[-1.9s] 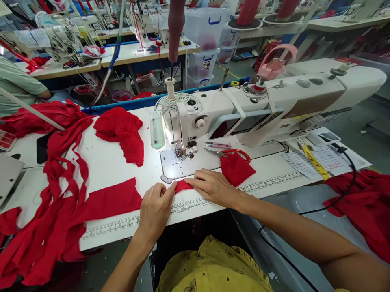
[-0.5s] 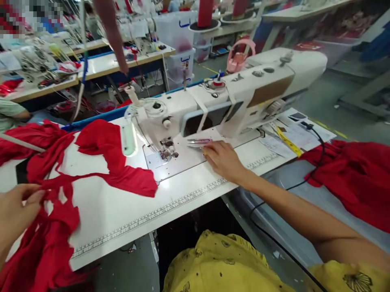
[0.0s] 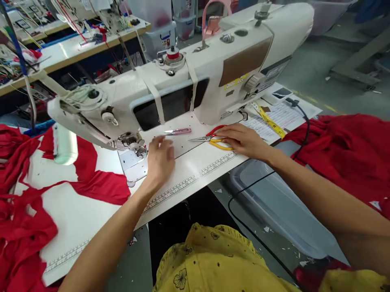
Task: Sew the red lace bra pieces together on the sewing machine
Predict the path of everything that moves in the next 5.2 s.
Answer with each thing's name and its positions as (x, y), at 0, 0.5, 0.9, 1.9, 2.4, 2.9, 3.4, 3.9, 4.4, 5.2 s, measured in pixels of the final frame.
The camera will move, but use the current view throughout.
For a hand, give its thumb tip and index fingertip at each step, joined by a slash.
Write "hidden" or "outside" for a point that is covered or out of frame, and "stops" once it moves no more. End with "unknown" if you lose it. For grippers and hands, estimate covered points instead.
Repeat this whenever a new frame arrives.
scissors with red and yellow handles: (214, 139) (221, 134) (216, 140) (136, 183) (140, 191) (152, 197) (158, 202) (156, 203) (160, 192) (178, 190)
small red crisscross trim on white backing: hidden (171, 128) (156, 186) (144, 196) (136, 196) (120, 201) (119, 201) (121, 203) (151, 200) (142, 204)
left hand: (170, 145)/(171, 143) (168, 128)/(169, 126) (150, 185)/(147, 183) (143, 200)/(151, 202) (135, 198)/(143, 200) (119, 195)/(126, 199) (115, 196)/(124, 197) (119, 197)/(129, 203) (150, 199)/(157, 199) (142, 197)/(152, 194)
right hand: (223, 138)/(212, 136) (227, 136)/(217, 131) (222, 141)/(219, 135) (144, 188)/(155, 180) (143, 197)/(154, 190) (155, 199)/(165, 190) (156, 204)/(170, 193) (156, 203)/(176, 199) (150, 199)/(165, 191) (179, 188)/(188, 181)

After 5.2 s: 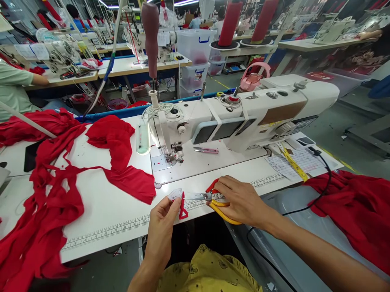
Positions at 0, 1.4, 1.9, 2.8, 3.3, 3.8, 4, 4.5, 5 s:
scissors with red and yellow handles: (213, 200) (210, 200) (216, 205) (211, 220) (212, 214) (207, 217) (209, 217) (214, 217) (215, 217)
small red crisscross trim on white backing: (180, 203) (183, 198) (187, 197) (184, 189) (186, 188) stops
left hand: (184, 196)/(187, 197) (185, 194)/(184, 191) (187, 193)/(188, 194) (177, 189)/(182, 194) (179, 192)/(182, 202) (181, 194)/(183, 203) (180, 195)/(184, 199) (180, 195)/(184, 202) (181, 196)/(183, 206)
right hand: (209, 199)/(216, 195) (205, 198)/(215, 197) (198, 207)/(209, 200) (197, 233)/(213, 235) (199, 224)/(210, 229) (193, 224)/(216, 223) (194, 226)/(214, 225) (204, 225)/(214, 233) (210, 214)/(215, 236)

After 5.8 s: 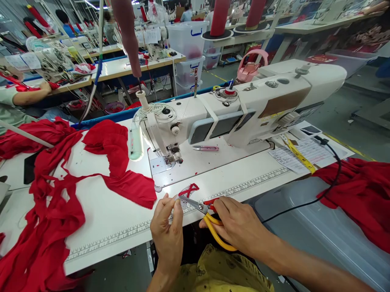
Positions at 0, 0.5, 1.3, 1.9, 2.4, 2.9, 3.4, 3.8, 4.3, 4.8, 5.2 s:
scissors with red and yellow handles: (210, 214) (210, 210) (219, 199) (209, 183) (206, 153) (222, 162) stops
small red crisscross trim on white backing: (186, 193) (186, 193) (190, 205) (173, 196) (169, 182) (170, 181) (170, 181) (171, 182) (169, 183) (166, 191) (167, 177)
left hand: (180, 202)/(183, 206) (179, 200)/(183, 209) (181, 198)/(183, 212) (173, 186)/(171, 194) (161, 179)/(165, 175) (163, 185)/(170, 178) (163, 184)/(170, 178) (164, 185)/(170, 178) (162, 185)/(169, 181) (164, 187)/(167, 188) (164, 172)/(165, 181)
right hand: (202, 218)/(217, 214) (206, 210)/(218, 207) (199, 208)/(210, 200) (204, 188)/(210, 186) (212, 163)/(206, 162) (183, 170)/(170, 175) (186, 169)/(170, 172) (186, 170)/(173, 175) (174, 185)/(173, 186) (170, 184)/(166, 192) (171, 176)/(170, 171)

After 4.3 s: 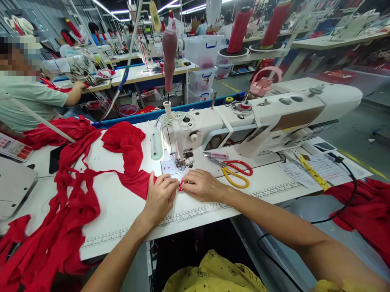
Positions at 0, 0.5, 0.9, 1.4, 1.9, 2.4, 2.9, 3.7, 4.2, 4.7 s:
small red crisscross trim on white backing: (180, 185) (178, 192) (178, 179) (180, 176) (179, 174) (178, 171) (178, 174) stops
left hand: (173, 187)/(180, 183) (177, 188)/(178, 189) (176, 174)/(176, 183) (175, 183)/(182, 178) (176, 182)/(181, 177) (174, 179)/(180, 172) (178, 179)/(181, 174) (174, 177)/(178, 176) (174, 182)/(180, 178) (175, 183)/(180, 178)
right hand: (185, 187)/(184, 188) (183, 186)/(178, 192) (182, 179)/(181, 174) (186, 176)/(184, 177) (193, 173)/(182, 170) (192, 175)/(180, 173) (192, 176)/(180, 175) (192, 178)/(182, 180) (193, 173)/(183, 174) (193, 175)/(178, 172)

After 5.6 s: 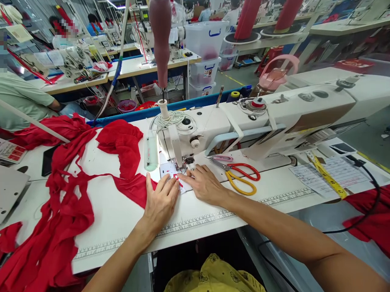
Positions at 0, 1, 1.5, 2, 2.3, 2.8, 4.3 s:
scissors with red and yellow handles: (238, 174) (238, 174) (238, 174) (238, 174) (237, 176) (236, 181) (220, 229)
small red crisscross trim on white backing: (177, 180) (176, 174) (175, 174) (174, 176) (175, 174) (173, 188) (178, 229)
left hand: (175, 189)/(181, 182) (173, 185)/(178, 179) (169, 184)/(171, 180) (162, 175)/(163, 172) (173, 172)/(169, 166) (174, 186)/(167, 190) (181, 211)/(175, 216)
right hand: (192, 180)/(178, 175) (238, 208)/(217, 211) unknown

